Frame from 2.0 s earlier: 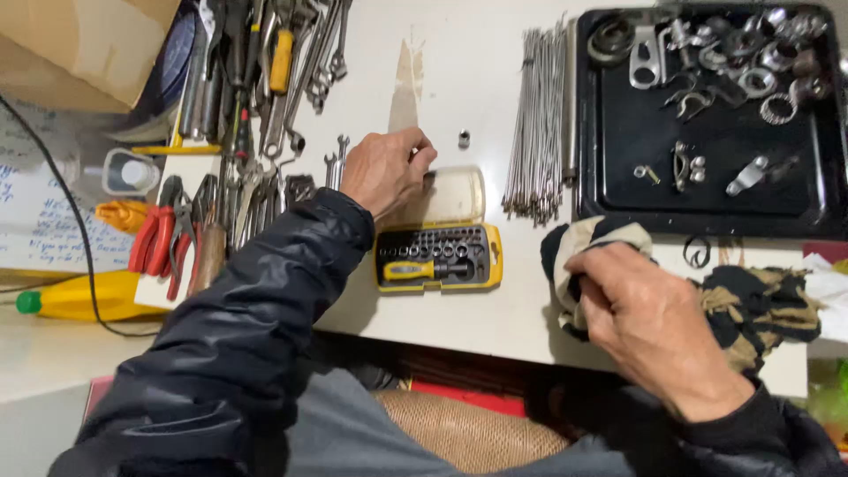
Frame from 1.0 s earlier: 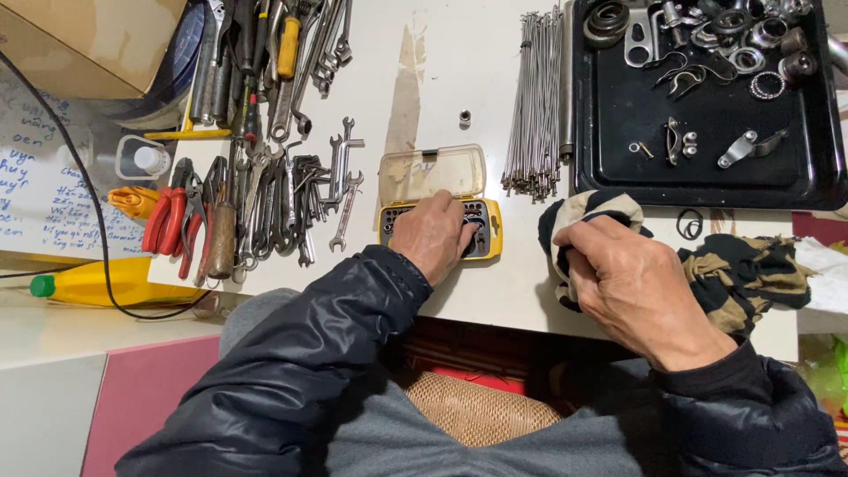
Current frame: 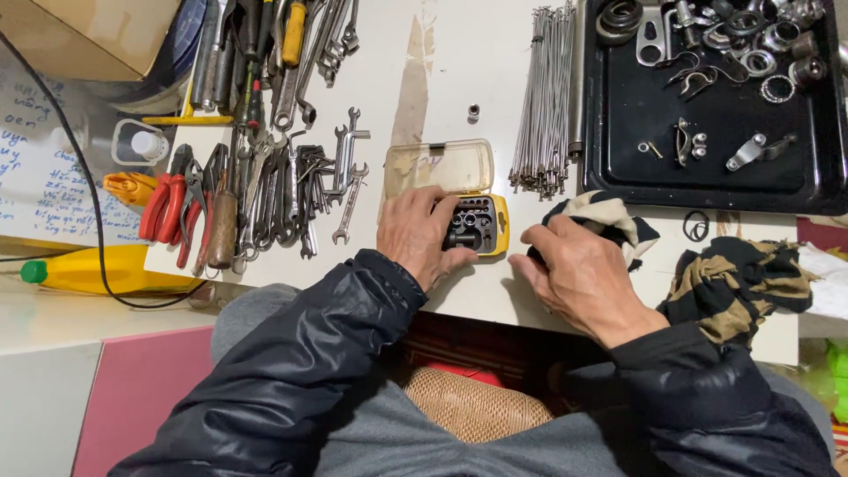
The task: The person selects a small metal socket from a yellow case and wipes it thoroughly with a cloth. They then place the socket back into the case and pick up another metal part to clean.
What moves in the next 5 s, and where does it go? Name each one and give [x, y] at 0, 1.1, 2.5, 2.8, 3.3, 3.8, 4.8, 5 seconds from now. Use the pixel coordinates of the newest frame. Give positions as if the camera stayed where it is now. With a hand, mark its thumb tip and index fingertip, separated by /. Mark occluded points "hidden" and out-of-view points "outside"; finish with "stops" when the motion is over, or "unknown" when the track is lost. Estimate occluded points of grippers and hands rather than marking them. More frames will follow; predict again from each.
left hand: [475, 262]/[455, 198] [461, 261]/[448, 192] [455, 256]/[445, 196] [450, 254]/[445, 197] [458, 251]/[446, 192] [458, 248]/[443, 193] [471, 259]/[449, 195] [472, 258]/[449, 193]
right hand: [519, 254]/[527, 243] [463, 225]/[480, 218] [461, 222]/[483, 221] [459, 223]/[478, 220] [460, 224]/[481, 224] [458, 217]/[482, 206] [475, 214]/[483, 216] [470, 226]/[478, 224]

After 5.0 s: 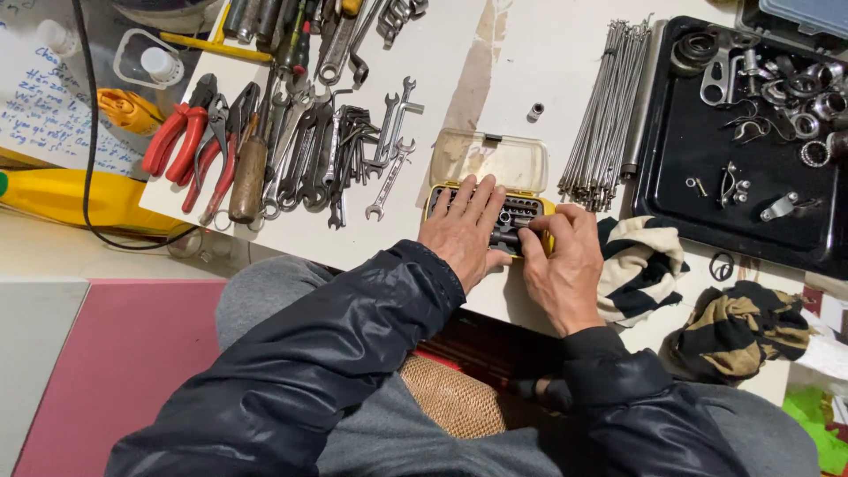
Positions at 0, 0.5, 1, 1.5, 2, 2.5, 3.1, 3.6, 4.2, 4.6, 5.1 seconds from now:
small silver metal socket: hidden hidden [555, 217] [579, 220] [586, 219] [595, 228] [594, 246] hidden hidden hidden hidden
black and cream striped cloth: [639, 268] [639, 268] [639, 268] [639, 268] [626, 262] [646, 239] [629, 250] [634, 244] [623, 253] [641, 242] [613, 263]
left hand: [511, 258]/[501, 188] [502, 256]/[503, 189] [543, 211]/[543, 201] [578, 226]/[570, 219] [586, 223]/[578, 215] [594, 214]/[584, 233] [605, 226]/[585, 247] [595, 246]/[581, 248] [587, 248]/[578, 247] [585, 246]/[578, 247] [591, 256]/[582, 253]
right hand: [526, 227]/[534, 227] [512, 230]/[518, 231] [560, 220]/[574, 194] [580, 227]/[596, 197] [590, 304]/[613, 278] [712, 234]/[713, 236] [604, 263]/[631, 226] [605, 254]/[619, 233] [600, 261]/[607, 235] [608, 268]/[607, 243] [605, 269]/[614, 254]

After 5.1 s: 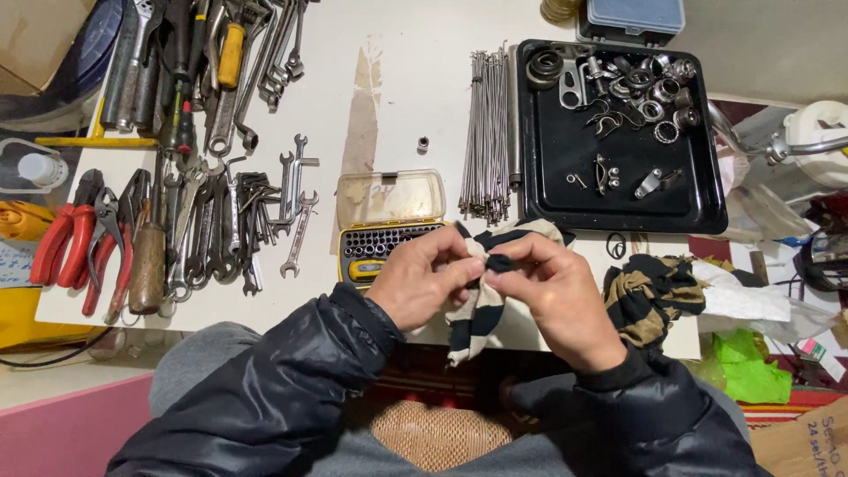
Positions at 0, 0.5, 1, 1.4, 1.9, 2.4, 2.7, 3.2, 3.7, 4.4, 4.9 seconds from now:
small silver metal socket: hidden [477, 253] [473, 254] [483, 270] [480, 271] hidden hidden hidden hidden [484, 263] [472, 247]
black and cream striped cloth: [496, 270] [494, 266] [488, 266] [493, 272] [495, 271] [496, 249] [496, 257] [504, 252] [503, 252] [498, 274] [508, 255]
left hand: [479, 268]/[475, 266] [470, 250]/[470, 249] [467, 242]/[469, 248] [474, 267]/[476, 256] [476, 266]/[477, 261] [470, 254]/[471, 260] [476, 267]/[475, 270] [474, 270]/[469, 274] [478, 275]/[476, 274] [485, 270]/[482, 251] [469, 240]/[485, 235]
right hand: [490, 277]/[494, 262] [504, 257]/[502, 230] [490, 260]/[484, 230] [489, 274]/[488, 251] [493, 275]/[484, 250] [482, 273]/[475, 246] [482, 286]/[482, 270] [478, 288]/[485, 276] [476, 294]/[486, 282] [492, 258]/[502, 254] [518, 243]/[515, 232]

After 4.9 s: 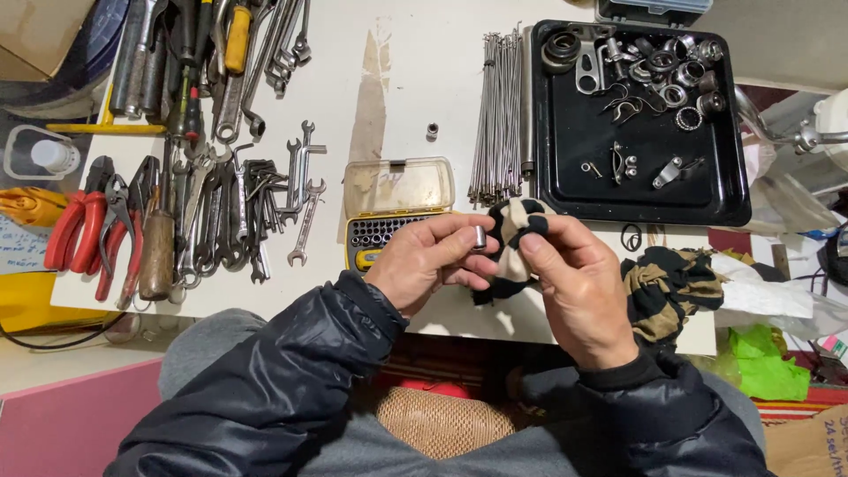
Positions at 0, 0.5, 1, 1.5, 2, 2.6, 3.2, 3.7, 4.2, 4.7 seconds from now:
black and cream striped cloth: [515, 246] [505, 260] [503, 264] [501, 257] [497, 256] [499, 251] [484, 275] [483, 282] [489, 277] [485, 273]
left hand: [476, 230]/[492, 225] [481, 253]/[475, 243] [483, 250]/[478, 249] [477, 249]/[482, 248] [476, 248]/[481, 246] [471, 241]/[475, 245] [473, 243]/[471, 254] [479, 252]/[476, 260] [482, 260]/[482, 253] [476, 260]/[470, 266]
right hand: [527, 233]/[523, 222] [490, 260]/[486, 244] [494, 253]/[488, 237] [489, 253]/[480, 245] [490, 255]/[485, 238] [488, 264]/[482, 248] [485, 260]/[482, 247] [491, 268]/[495, 263] [501, 264]/[504, 261] [488, 277]/[490, 270]

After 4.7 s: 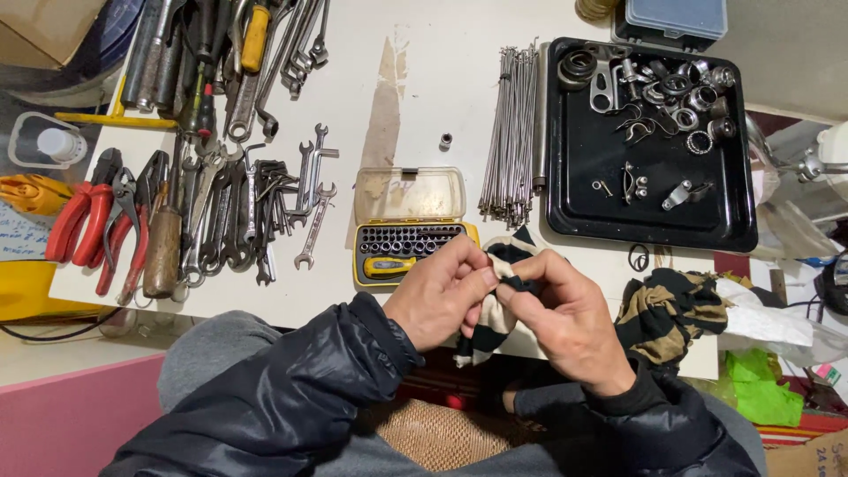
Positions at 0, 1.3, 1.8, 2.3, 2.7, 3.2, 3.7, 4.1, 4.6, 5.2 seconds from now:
small silver metal socket: hidden hidden [486, 249] hidden hidden hidden hidden [489, 266] [500, 274] [497, 281]
black and cream striped cloth: [501, 288] [505, 282] [509, 272] [504, 282] [510, 270] [505, 282] [499, 276] [504, 272] [501, 265] [504, 262]
left hand: [492, 274]/[485, 280] [501, 280]/[487, 283] [479, 237]/[492, 243] [496, 269]/[485, 275] [486, 274]/[486, 275] [491, 270]/[492, 265] [486, 251]/[490, 265] [489, 249]/[492, 265] [491, 269]/[490, 261] [493, 268]/[494, 266]
right hand: [504, 292]/[506, 285] [503, 301]/[505, 291] [540, 260]/[520, 234] [514, 284]/[506, 265] [516, 290]/[500, 270] [517, 273]/[507, 255] [511, 279]/[505, 237] [525, 265]/[517, 256] [506, 279]/[503, 280] [512, 282]/[507, 262]

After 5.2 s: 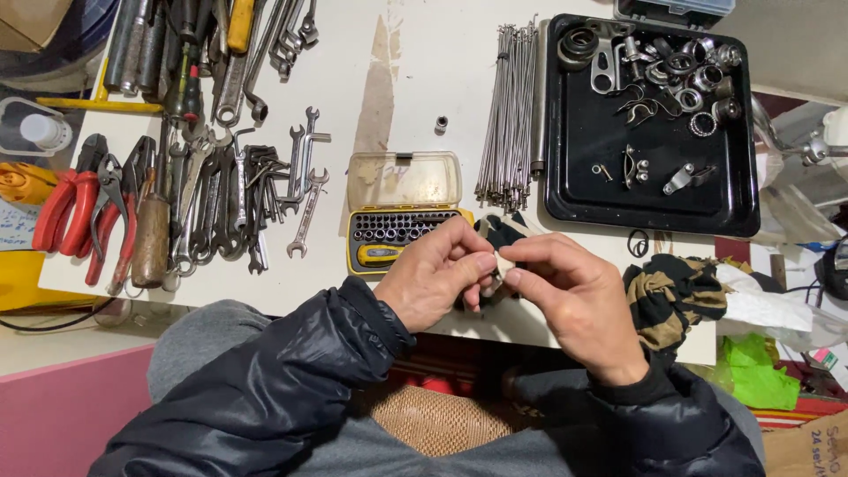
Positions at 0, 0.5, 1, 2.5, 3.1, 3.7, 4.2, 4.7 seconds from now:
left hand: [489, 258]/[491, 255] [498, 266]/[495, 269] [485, 266]/[482, 277] [482, 245]/[483, 261] [492, 257]/[486, 266] [482, 245]/[484, 259] [492, 250]/[484, 260] [481, 246]/[492, 231]
right hand: [509, 272]/[504, 252] [507, 282]/[501, 264] [495, 289]/[483, 286] [501, 273]/[499, 247] [497, 280]/[495, 259] [504, 263]/[495, 248] [498, 275]/[489, 255] [527, 254]/[527, 236]

